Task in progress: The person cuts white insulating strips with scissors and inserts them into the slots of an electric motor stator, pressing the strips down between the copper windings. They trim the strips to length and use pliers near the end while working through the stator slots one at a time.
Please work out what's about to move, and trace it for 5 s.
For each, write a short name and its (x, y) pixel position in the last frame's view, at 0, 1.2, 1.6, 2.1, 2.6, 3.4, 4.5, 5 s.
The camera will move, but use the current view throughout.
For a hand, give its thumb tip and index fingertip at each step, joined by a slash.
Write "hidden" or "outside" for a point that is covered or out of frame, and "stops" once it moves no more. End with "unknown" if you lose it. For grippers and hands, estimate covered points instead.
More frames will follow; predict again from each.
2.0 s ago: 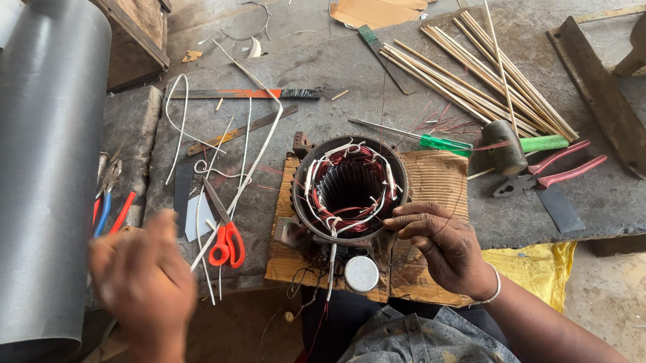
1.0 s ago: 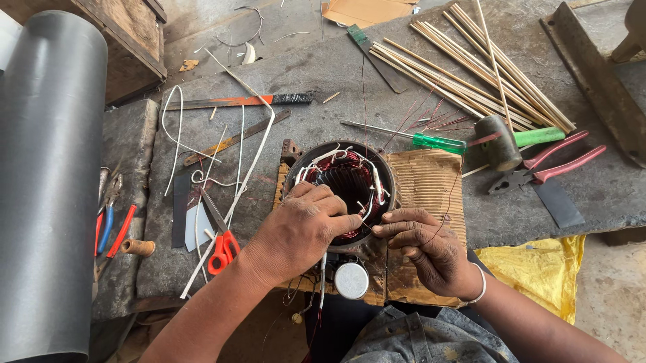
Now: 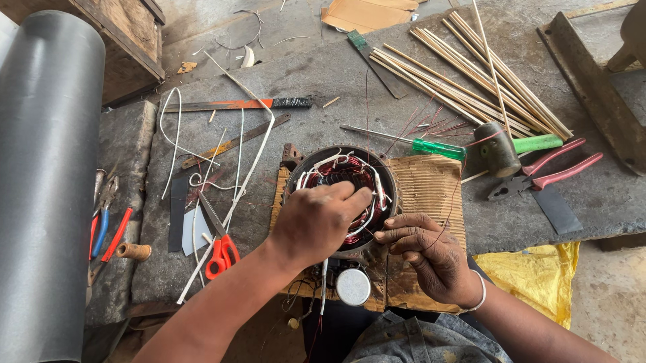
orange-handled scissors: (219, 240) (219, 240) (219, 240) (219, 240) (219, 240) (219, 240) (246, 352) (278, 357)
electric motor stator: (341, 198) (341, 198) (341, 198) (341, 198) (342, 203) (364, 185) (337, 209) (337, 209)
thin copper lead wire: (446, 222) hidden hidden (336, 208) (336, 208) (336, 208) hidden hidden
left hand: (350, 202)/(361, 197) (335, 214)/(341, 196) (347, 156)/(349, 156) (34, 244)/(40, 241) (270, 244)/(263, 213) (252, 227)/(247, 206) (239, 346)/(244, 333) (203, 316)/(204, 308)
right hand: (401, 253)/(397, 251) outside/(626, 249) (586, 226)/(561, 235) (497, 194)/(479, 192) (393, 136)/(353, 151) (418, 140)/(416, 157) (278, 341)/(268, 341) outside

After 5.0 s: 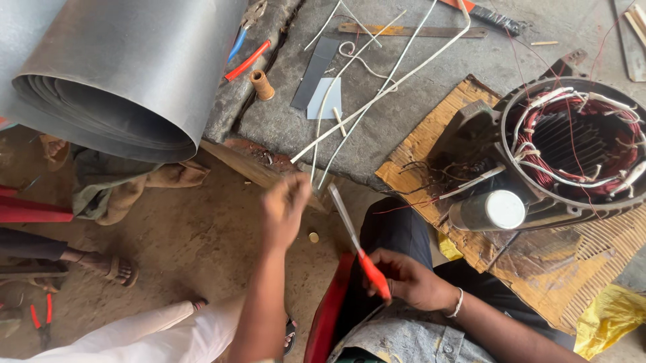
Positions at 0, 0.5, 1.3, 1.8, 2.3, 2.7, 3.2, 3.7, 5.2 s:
orange-handled scissors: (363, 258) (377, 241) (345, 208) (376, 158) stops
short white insulating sleeve: hidden hidden hidden (315, 194) (409, 291) (448, 244) outside outside outside
long white insulating sleeve: (382, 89) (380, 92) (373, 100) (412, 113) stops
thin copper lead wire: hidden hidden hidden hidden hidden (617, 274) (564, 45) (532, 51) (534, 31)
left hand: (310, 184)/(313, 177) (327, 154)/(326, 156) (306, 159)/(312, 157) (306, 186)/(312, 184) (425, 310)/(431, 291) (485, 251)/(490, 238) (579, 19)/(577, 11) outside outside
right hand: (365, 286)/(356, 270) (378, 258)/(365, 247) (342, 228)/(332, 220) (345, 213)/(347, 181) (436, 310)/(433, 305) (596, 260)/(618, 235) outside (633, 64)/(633, 51) (629, 65)/(626, 56)

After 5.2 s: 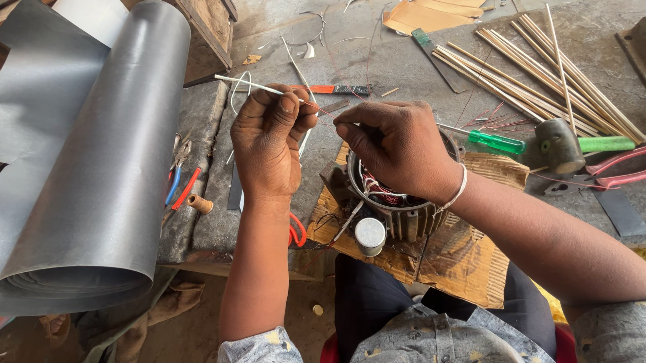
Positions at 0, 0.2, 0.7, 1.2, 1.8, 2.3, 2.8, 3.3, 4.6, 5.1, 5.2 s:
orange-handled scissors: (296, 229) (296, 229) (296, 229) (296, 229) (296, 229) (296, 229) (296, 229) (296, 229) (245, 229) (472, 300) (473, 291)
short white insulating sleeve: (262, 88) (262, 88) (313, 117) (405, 164) (411, 177) (413, 182) (408, 188) (407, 193) (393, 196) stops
thin copper lead wire: (325, 113) (325, 113) (362, 164) (415, 155) (564, 183) (556, 169) (568, 180) hidden hidden hidden hidden
left hand: (290, 98)/(290, 96) (291, 101)/(292, 97) (345, 136)/(341, 126) (409, 187)/(404, 176) (400, 190)/(402, 181) (398, 202)/(404, 192) (389, 206)/(405, 193) (377, 205)/(386, 191) (236, 215)/(203, 196) (468, 302)/(467, 284) (468, 289)/(467, 275)
right hand: (342, 130)/(342, 124) (341, 129)/(341, 124) (382, 190)/(381, 181) (435, 171)/(426, 159) (417, 188)/(415, 180) (413, 189)/(417, 180) (409, 194)/(411, 188) (419, 200)/(412, 188) (547, 260)/(546, 244) (488, 294)/(473, 281) (499, 279)/(479, 269)

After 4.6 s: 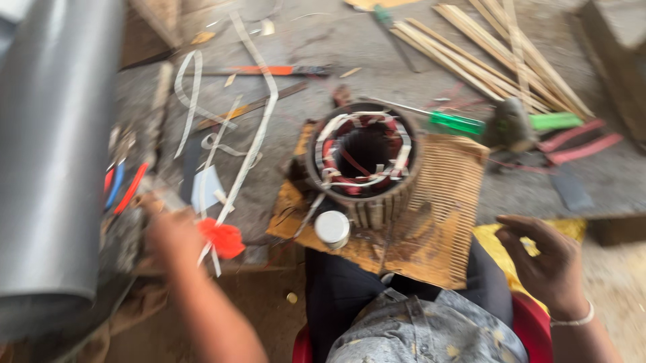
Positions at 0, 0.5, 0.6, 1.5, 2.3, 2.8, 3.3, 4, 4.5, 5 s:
orange-handled scissors: (202, 228) (439, 284) (440, 275) (504, 191) (492, 174) (496, 191) (488, 207) (501, 188) (493, 213) (497, 213)
short white insulating sleeve: (353, 182) (353, 182) (353, 182) (403, 214) (400, 215) (402, 219) (404, 218) (400, 215) (403, 219) (405, 214)
thin copper lead wire: hidden hidden hidden hidden (410, 221) (413, 233) (414, 233) (405, 221) (415, 234) (416, 221)
left hand: (189, 214)/(148, 196) (431, 287)/(430, 270) (431, 274)/(429, 260) (383, 212)/(397, 202) (382, 209)/(395, 201) (384, 212)/(397, 203) (383, 210)/(397, 202) (387, 213)/(395, 204) (382, 211)/(393, 205) (390, 212)/(394, 205)
right hand: (504, 234)/(503, 219) (450, 277)/(435, 265) (460, 260)/(441, 251) (436, 218)/(428, 203) (415, 230)/(407, 211) (413, 250)/(418, 228) (411, 252)/(418, 230) (417, 231)/(413, 216) (412, 258)/(418, 233) (414, 241)/(428, 217)

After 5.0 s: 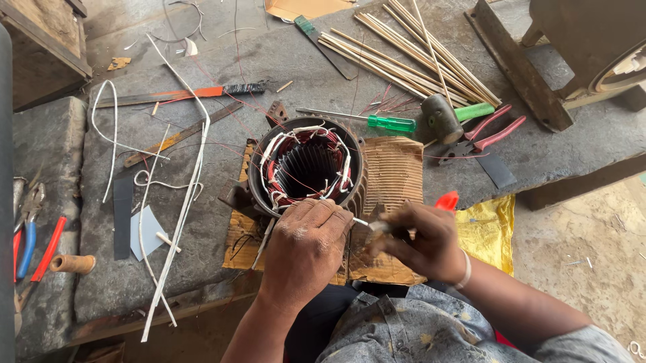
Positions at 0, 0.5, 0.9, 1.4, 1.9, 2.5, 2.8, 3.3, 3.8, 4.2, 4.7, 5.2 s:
orange-handled scissors: (442, 205) (447, 179) (446, 179) (451, 173) (439, 210) (485, 226) (384, 209) (422, 272) (422, 269) (433, 263) (423, 267) (443, 196)
short white insulating sleeve: (360, 222) (358, 227) (358, 226) (357, 227) (359, 213) (360, 210) (358, 207) (355, 201) (357, 200) (359, 201) (357, 202) (360, 206)
thin copper lead wire: (371, 227) hidden hidden hidden (378, 216) (381, 207) (368, 207) (363, 198) (366, 197) (378, 193) (387, 220) (372, 206)
left hand: (345, 224)/(348, 216) (332, 228)/(348, 215) (337, 224)/(350, 211) (334, 222)/(349, 212) (348, 219)/(345, 204) (354, 215)/(344, 208) (351, 216)/(343, 207) (339, 220)/(342, 196) (340, 223)/(344, 200) (341, 222)/(346, 202) stops
right hand: (373, 246)/(382, 220) (374, 237)/(376, 220) (371, 233)/(385, 230) (387, 254)/(389, 243) (359, 225)/(375, 211) (405, 211)/(401, 204) (384, 218)/(373, 192) (371, 211)/(358, 196) (375, 210)/(363, 189) (395, 194)/(389, 174) (376, 204)/(363, 191) (401, 235)/(387, 205)

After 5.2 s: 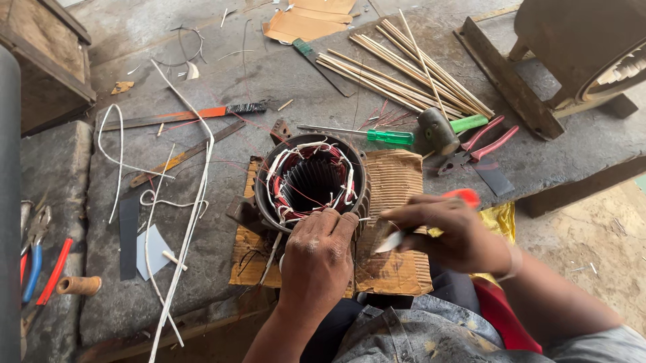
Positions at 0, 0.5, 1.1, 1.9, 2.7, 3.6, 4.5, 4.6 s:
orange-handled scissors: (444, 207) (383, 274) (389, 268) (428, 196) (368, 214) (438, 194) (474, 145) (483, 146)
thin copper lead wire: (376, 219) (401, 244) (390, 232) (377, 218) hidden hidden (378, 226) (383, 225)
right hand: (405, 246)/(391, 218) (369, 228)/(365, 199) (365, 231)/(368, 207) (389, 242)/(380, 206) (377, 228)/(365, 210) (378, 234)/(368, 217) (435, 248)/(409, 236) (437, 235)/(408, 218)

